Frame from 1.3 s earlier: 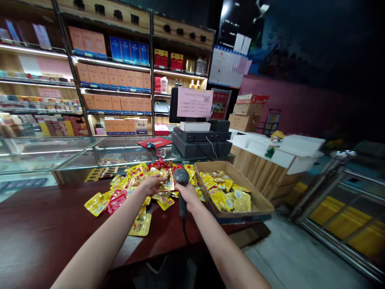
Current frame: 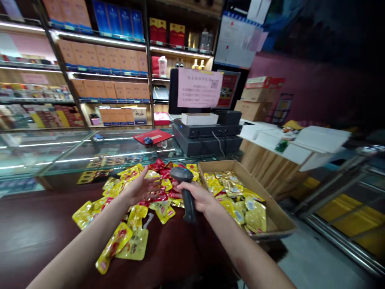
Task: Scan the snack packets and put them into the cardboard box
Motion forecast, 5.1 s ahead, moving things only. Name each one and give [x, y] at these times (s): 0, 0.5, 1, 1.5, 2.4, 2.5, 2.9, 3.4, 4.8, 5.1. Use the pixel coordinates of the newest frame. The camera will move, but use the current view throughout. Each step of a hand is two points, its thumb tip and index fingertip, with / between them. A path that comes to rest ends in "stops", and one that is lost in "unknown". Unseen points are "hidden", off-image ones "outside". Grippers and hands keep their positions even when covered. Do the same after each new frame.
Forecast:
dark gray barcode scanner: [185, 189] [153, 228] [183, 205] [191, 200] [176, 186] [175, 188] [171, 205] [171, 206] [249, 192] [272, 202]
yellow snack packet: [114, 246] [106, 245] [159, 204] [169, 196] [166, 161] [166, 161] [166, 173] [166, 174] [225, 178] [240, 199]
pale gold snack packet: [134, 244] [134, 244] [170, 215] [166, 211] stops
left hand: [148, 167]/[162, 179] [108, 232]/[115, 223] [162, 224]/[164, 204] [164, 209]/[166, 194] [167, 163]/[163, 163] [168, 163]/[164, 162] [168, 175]/[163, 175] [167, 177]/[162, 176] [215, 159]/[230, 172] [225, 164]/[232, 176]
right hand: [177, 188]/[176, 185] [144, 227]/[144, 224] [176, 200]/[175, 197] [183, 196]/[184, 193] [167, 186]/[169, 188] [166, 187]/[169, 190] [162, 203]/[165, 205] [162, 206]/[165, 206] [244, 181]/[242, 181] [265, 191]/[263, 189]

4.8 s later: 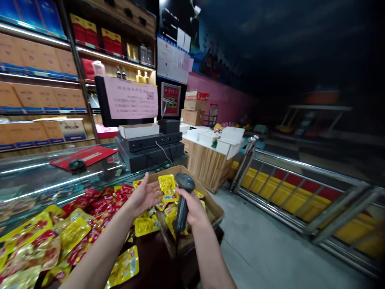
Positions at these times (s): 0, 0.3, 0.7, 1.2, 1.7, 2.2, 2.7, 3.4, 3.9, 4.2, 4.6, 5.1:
dark gray barcode scanner: [183, 197] [201, 200] [162, 207] [125, 234] [124, 231] [118, 207] [107, 217] [111, 215] [132, 217] [162, 216] [202, 218] [199, 225]
yellow snack packet: [168, 187] [185, 202] stops
pale gold snack packet: [105, 254] [105, 254] [105, 254] [105, 254] [102, 243] [91, 206] [90, 203] [91, 206] [104, 219] [136, 216] [177, 213] [179, 236]
left hand: [150, 173]/[167, 181] [163, 174]/[173, 182] [114, 186]/[133, 189] [73, 247]/[82, 250] [85, 254]/[83, 248] [73, 207]/[73, 204] [84, 199]/[83, 196] [81, 204]/[81, 201] [75, 207]/[100, 209] [106, 204]/[132, 204] [151, 196]/[173, 203] [135, 201]/[151, 202]
right hand: [177, 189]/[178, 188] [195, 191]/[195, 190] [154, 202]/[156, 199] [113, 233]/[116, 230] [112, 230]/[116, 224] [102, 208]/[108, 205] [89, 212]/[97, 218] [94, 213]/[100, 210] [119, 214]/[123, 209] [151, 212]/[153, 208] [195, 213]/[194, 208] [190, 216]/[190, 211]

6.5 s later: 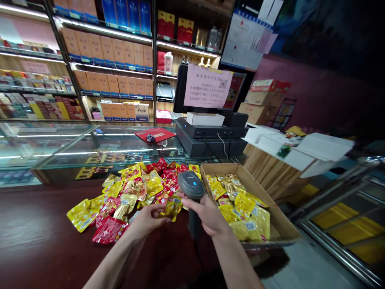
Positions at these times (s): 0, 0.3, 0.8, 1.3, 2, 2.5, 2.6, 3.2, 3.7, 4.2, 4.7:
dark gray barcode scanner: [192, 198] [190, 173] [181, 190] [179, 193] [188, 192] [242, 200] [271, 211] [241, 202] [185, 200] [181, 202] [180, 203]
yellow snack packet: [172, 194] [168, 181] [168, 178] [167, 182] [173, 184] [215, 186] [236, 193] [240, 202] [244, 210] stops
right hand: [182, 200]/[181, 192] [178, 169]/[179, 166] [170, 180]/[171, 184] [168, 183]/[170, 188] [179, 183]/[180, 182] [237, 186]/[232, 185] [265, 195]/[260, 194] [234, 190]/[231, 186] [177, 192]/[178, 189] [173, 193]/[174, 191] [173, 195]/[172, 190]

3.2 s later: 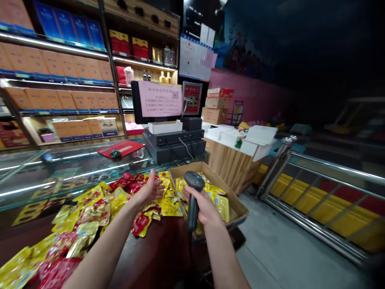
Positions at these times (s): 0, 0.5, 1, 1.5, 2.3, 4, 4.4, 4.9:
dark gray barcode scanner: [194, 196] [147, 210] [145, 213] [141, 215] [140, 215] [152, 198] [179, 190] [216, 193]
yellow snack packet: [202, 196] [207, 203] stops
red snack packet: [140, 224] [140, 224] [140, 224] [140, 215] [135, 183] [139, 192] [160, 185] [193, 198]
left hand: [152, 172]/[164, 182] [104, 201]/[122, 207] [115, 213]/[125, 213] [131, 218]/[132, 210] [131, 187]/[130, 187] [123, 181]/[135, 189] [141, 168]/[161, 178] [173, 166]/[181, 178]
right hand: [186, 187]/[186, 184] [137, 204]/[141, 200] [135, 206]/[138, 204] [132, 208]/[134, 204] [130, 216]/[132, 217] [144, 193]/[146, 192] [171, 182]/[171, 181] [209, 184]/[208, 183]

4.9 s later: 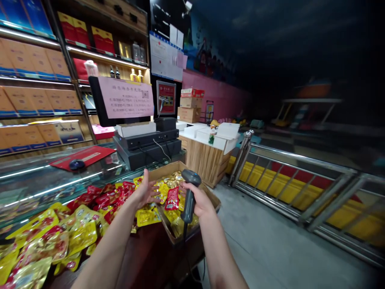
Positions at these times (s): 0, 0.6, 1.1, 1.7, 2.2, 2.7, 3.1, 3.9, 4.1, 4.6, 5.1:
dark gray barcode scanner: [189, 192] [116, 218] [70, 239] [86, 229] [122, 217] [117, 231] [113, 241] [116, 232] [119, 219] [150, 193] [179, 184]
gold foil snack packet: outside outside outside [71, 246] [107, 220] [100, 205] [97, 211] [94, 220] [104, 213] [129, 195] [163, 188]
left hand: [145, 171]/[157, 181] [29, 208]/[78, 203] outside/[15, 247] [70, 225]/[72, 220] [106, 213]/[109, 210] [102, 201]/[102, 201] [103, 206]/[102, 206] [101, 210]/[98, 212] unknown
right hand: [182, 184]/[182, 183] [103, 215]/[106, 210] [52, 239]/[60, 234] [75, 226]/[77, 221] [108, 218]/[110, 211] [103, 231]/[108, 231] [99, 241]/[103, 245] [102, 234]/[103, 228] [107, 218]/[109, 215] [142, 188]/[142, 187] [172, 179]/[171, 177]

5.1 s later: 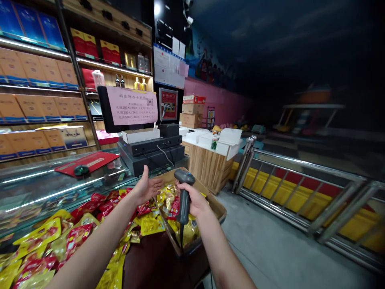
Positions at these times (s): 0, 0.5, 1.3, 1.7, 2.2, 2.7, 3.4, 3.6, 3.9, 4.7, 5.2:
dark gray barcode scanner: [185, 191] [134, 246] [124, 282] [109, 270] outside outside outside outside [135, 263] [172, 197] [103, 252]
yellow snack packet: [112, 273] [112, 273] outside [96, 287] [93, 250] [95, 249] [95, 254] [91, 261] [110, 248] [157, 202] hidden
left hand: [146, 166]/[166, 179] [60, 225]/[98, 235] outside outside [86, 266]/[74, 271] [93, 266]/[79, 270] [92, 264]/[78, 270] [95, 270]/[84, 271] [114, 247]/[105, 247] [135, 186]/[147, 194] [44, 236]/[68, 237]
right hand: [178, 186]/[176, 184] [122, 245]/[122, 238] [107, 285]/[109, 270] [91, 279]/[93, 267] outside outside outside outside [120, 268]/[121, 258] [163, 193]/[165, 193] [90, 253]/[93, 250]

